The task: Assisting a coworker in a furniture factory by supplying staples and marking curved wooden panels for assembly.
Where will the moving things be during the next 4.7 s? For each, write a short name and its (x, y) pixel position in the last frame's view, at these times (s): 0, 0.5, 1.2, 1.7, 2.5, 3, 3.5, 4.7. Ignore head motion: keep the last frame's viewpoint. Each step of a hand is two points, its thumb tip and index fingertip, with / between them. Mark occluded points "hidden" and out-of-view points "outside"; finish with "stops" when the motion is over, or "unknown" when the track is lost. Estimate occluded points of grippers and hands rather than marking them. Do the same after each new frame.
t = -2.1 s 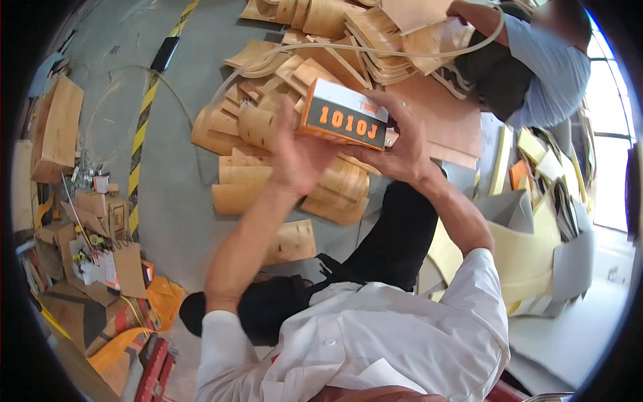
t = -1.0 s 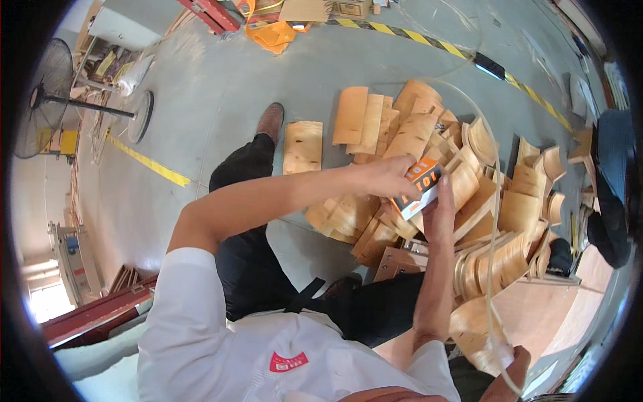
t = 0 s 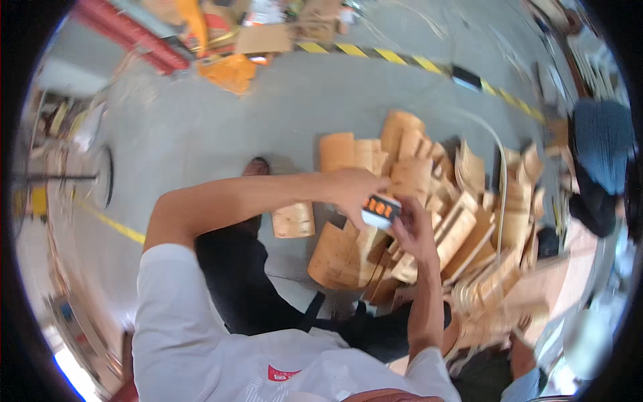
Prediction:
orange, black and white staple box: (381, 211) (388, 235) (440, 328) (427, 339) (410, 337) (411, 339) (415, 343) (410, 335)
dark metal staple strip: hidden hidden hidden hidden hidden hidden (434, 348) (487, 293)
left hand: (357, 226)/(380, 195) (367, 244)/(386, 221) (420, 333)/(450, 318) (412, 337)/(442, 325) (393, 339)/(428, 322) (397, 336)/(422, 333) (399, 340)/(428, 331) (395, 336)/(422, 325)
right hand: (394, 217)/(395, 196) (402, 248)/(407, 232) (450, 334)/(454, 326) (441, 342)/(440, 338) (423, 336)/(423, 332) (420, 338)/(423, 340) (441, 357)/(442, 359) (482, 306)/(481, 301)

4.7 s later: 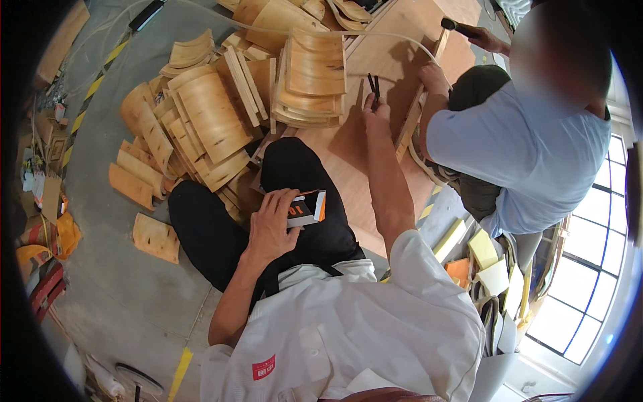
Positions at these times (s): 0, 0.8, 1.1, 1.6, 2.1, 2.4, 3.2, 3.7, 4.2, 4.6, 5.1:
orange, black and white staple box: (303, 209) (298, 214) (295, 217) (271, 217) (207, 226) (188, 237) (194, 229) stops
dark metal staple strip: (371, 85) (339, 155) (328, 174) (301, 182) (271, 193) (268, 206) (269, 200) (270, 199) stops
left hand: (296, 225)/(295, 191) (291, 228)/(292, 197) (292, 232)/(289, 202) (273, 234)/(264, 204) (223, 238)/(196, 216) (202, 246)/(171, 232) (202, 245)/(175, 222) (210, 229)/(177, 224) (208, 229)/(175, 226) (209, 229)/(173, 223) (212, 228)/(179, 223)
right hand: (382, 98)/(376, 95) (355, 169)/(351, 162) (342, 190)/(335, 182) (321, 189)/(309, 192) (294, 196)/(285, 195) (291, 213)/(281, 207) (291, 208)/(282, 207) (291, 207)/(283, 206) stops

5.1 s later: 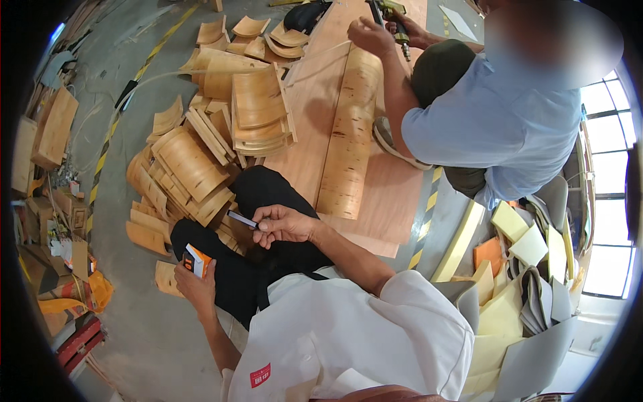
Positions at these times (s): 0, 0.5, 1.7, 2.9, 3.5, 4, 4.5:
dark metal staple strip: (243, 220) (248, 220) (255, 219) (254, 219) (252, 219) (256, 215) (251, 219)

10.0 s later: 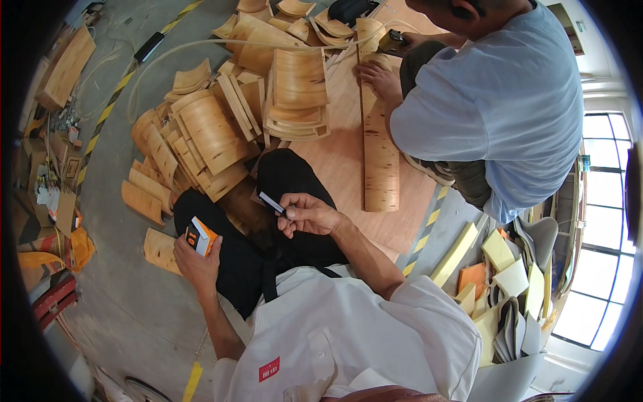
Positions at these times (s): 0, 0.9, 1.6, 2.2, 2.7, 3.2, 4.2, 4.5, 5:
orange, black and white staple box: (200, 237) (201, 236) (200, 236) (197, 237) (188, 230) (194, 235) (198, 235) stops
dark metal staple strip: (272, 203) (273, 203) (272, 204) (266, 203) (257, 195) (263, 204) (268, 204) (271, 205) (275, 206)
left hand: (218, 237)/(186, 236) (215, 237)/(185, 235) (218, 238)/(188, 232) (213, 238)/(184, 234) (205, 230)/(177, 225) (209, 235)/(181, 229) (214, 236)/(184, 233) stops
right hand: (291, 210)/(284, 212) (291, 210)/(285, 211) (291, 211)/(283, 209) (287, 211)/(279, 210) (277, 207)/(268, 206) (281, 214)/(274, 213) (287, 214)/(282, 213) (289, 212)/(282, 214) (292, 212)/(284, 213)

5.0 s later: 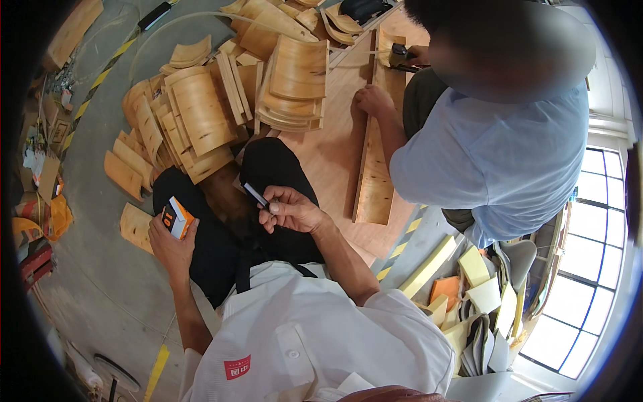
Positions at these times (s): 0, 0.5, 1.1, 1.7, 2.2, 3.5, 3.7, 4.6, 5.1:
dark metal staple strip: (257, 196) (257, 197) (252, 195) (252, 194) (253, 195) (253, 183) (312, 156) (382, 128) (325, 150)
right hand: (274, 204)/(265, 204) (274, 205)/(268, 204) (273, 205)/(265, 204) (271, 205)/(263, 203) (271, 205)/(264, 204) (272, 197)/(266, 193) (315, 175)/(311, 174) (380, 148)/(379, 134) (324, 173)/(314, 172)

